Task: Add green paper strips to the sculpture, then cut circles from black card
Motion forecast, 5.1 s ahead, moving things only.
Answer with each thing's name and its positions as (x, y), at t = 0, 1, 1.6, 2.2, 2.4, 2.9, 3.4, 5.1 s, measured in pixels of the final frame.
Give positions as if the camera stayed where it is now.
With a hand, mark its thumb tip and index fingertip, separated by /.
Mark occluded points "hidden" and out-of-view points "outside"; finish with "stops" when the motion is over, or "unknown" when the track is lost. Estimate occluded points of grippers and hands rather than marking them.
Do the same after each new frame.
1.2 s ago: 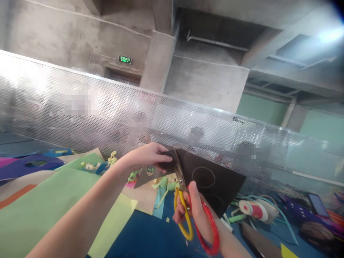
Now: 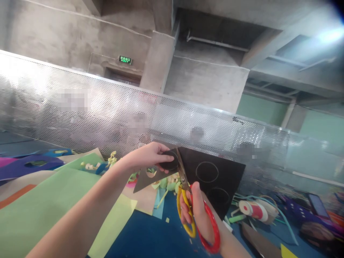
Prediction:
black card sheet with drawn circles: (201, 174) (196, 177) (196, 176) (197, 177) (197, 177) (197, 177) (196, 178) (181, 188)
left hand: (177, 159)/(175, 166) (173, 154)/(170, 160) (174, 159)/(171, 165) (176, 160)/(172, 166) (176, 161)/(172, 166) (176, 160)/(173, 166) (174, 159)/(172, 164) (171, 156)/(173, 156)
right hand: (193, 180)/(187, 211) (194, 182)/(186, 213) (187, 185)/(185, 214) (189, 184)/(187, 212) (189, 184)/(187, 213) (191, 181)/(188, 212) (190, 182)/(195, 213) unknown

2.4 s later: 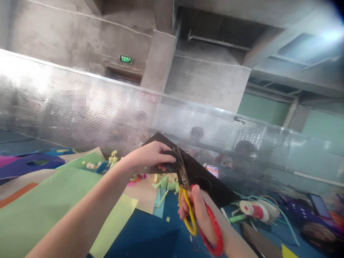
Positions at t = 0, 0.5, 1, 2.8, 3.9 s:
scissors with red and yellow handles: (187, 191) (188, 191) (190, 191) hidden (247, 176)
black card sheet with drawn circles: (198, 177) (198, 177) (196, 178) (181, 188) (208, 212)
black card circle: hidden hidden hidden (168, 157) outside
left hand: (177, 161)/(173, 166) (177, 160)/(173, 166) (175, 159)/(173, 164) (172, 156)/(174, 156) outside
right hand: (190, 184)/(188, 213) (191, 182)/(189, 212) (190, 182)/(195, 213) unknown

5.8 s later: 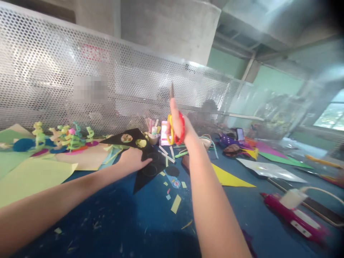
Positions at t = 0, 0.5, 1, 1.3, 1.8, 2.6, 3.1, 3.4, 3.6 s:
scissors with red and yellow handles: (174, 118) (155, 132) (139, 144) (129, 151) (122, 155) (134, 156) (130, 157) (125, 151) (128, 149)
black card sheet with drawn circles: (148, 163) (136, 167) (103, 164) (91, 166) (79, 164) (73, 169) (68, 168) (77, 169) (83, 159)
left hand: (154, 158)/(144, 159) (140, 165)/(138, 152) (104, 160)/(110, 147) (93, 156)/(101, 148) (88, 156)/(97, 149) (86, 159)/(98, 157) (82, 159)/(98, 154) (87, 164)/(98, 153) (90, 155)/(91, 147)

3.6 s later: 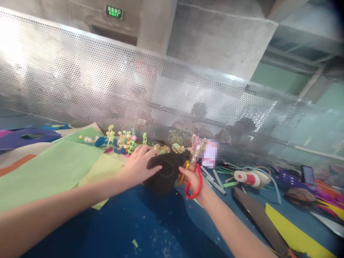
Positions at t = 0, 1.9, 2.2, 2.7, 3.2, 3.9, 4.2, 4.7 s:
scissors with red and yellow handles: (192, 169) (178, 179) stops
black card sheet with drawn circles: (163, 173) (149, 149) (149, 149) (148, 149) (148, 149) (152, 151) stops
left hand: (161, 167)/(159, 158) (148, 156)/(147, 152) (149, 157)/(148, 154) unknown
right hand: (178, 167)/(184, 169) (170, 174)/(172, 189) (170, 170)/(170, 188) (176, 169)/(173, 193) (176, 169)/(172, 194) (178, 165)/(174, 190) (177, 166)/(175, 189) (178, 168)/(176, 191)

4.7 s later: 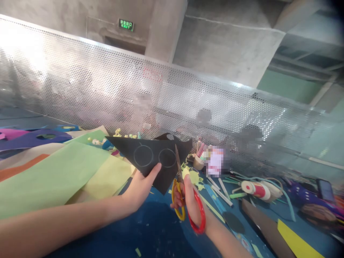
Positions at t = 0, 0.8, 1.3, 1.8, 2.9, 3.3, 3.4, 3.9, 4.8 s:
scissors with red and yellow handles: (182, 186) (183, 183) (186, 180) (185, 182) (176, 193) (174, 195) (175, 194) (175, 192) (178, 190)
black card sheet with drawn circles: (158, 157) (159, 154) (159, 149) (160, 147) (161, 154) (154, 146) (157, 149) (160, 154) (162, 154)
left hand: (158, 165)/(157, 159) (157, 161)/(155, 154) (157, 154)/(155, 146) (157, 151)/(155, 144) (168, 172)/(169, 172) (157, 158)/(158, 159) (159, 160)/(160, 168) (161, 168)/(161, 182) (162, 163)/(163, 184)
right hand: (184, 175)/(181, 199) (186, 174)/(183, 199) (186, 171)/(189, 197) (186, 171)/(186, 199) (180, 179)/(175, 210) (175, 185)/(173, 215) unknown

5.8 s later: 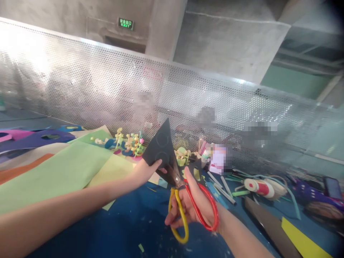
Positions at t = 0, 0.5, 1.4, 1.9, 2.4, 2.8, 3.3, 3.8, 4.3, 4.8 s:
black card sheet with drawn circles: (162, 150) (166, 151) (168, 151) (169, 150) (170, 150) (169, 149) (171, 149) (172, 150) (177, 148) (181, 156)
left hand: (163, 160)/(165, 169) (165, 157)/(169, 171) (167, 159)/(172, 178) (167, 158)/(168, 174) (165, 159)/(164, 175) (163, 158)/(160, 175) (160, 157)/(161, 166) (157, 153)/(159, 160) (165, 150)/(163, 146) (167, 157)/(165, 153)
right hand: (193, 167)/(176, 203) (188, 169)/(178, 199) (188, 172)/(180, 197) (188, 172)/(183, 199) (186, 173)/(183, 200) (183, 174)/(184, 200) (181, 176)/(185, 203) (175, 179)/(184, 202) (182, 174)/(181, 205) (184, 175)/(181, 204)

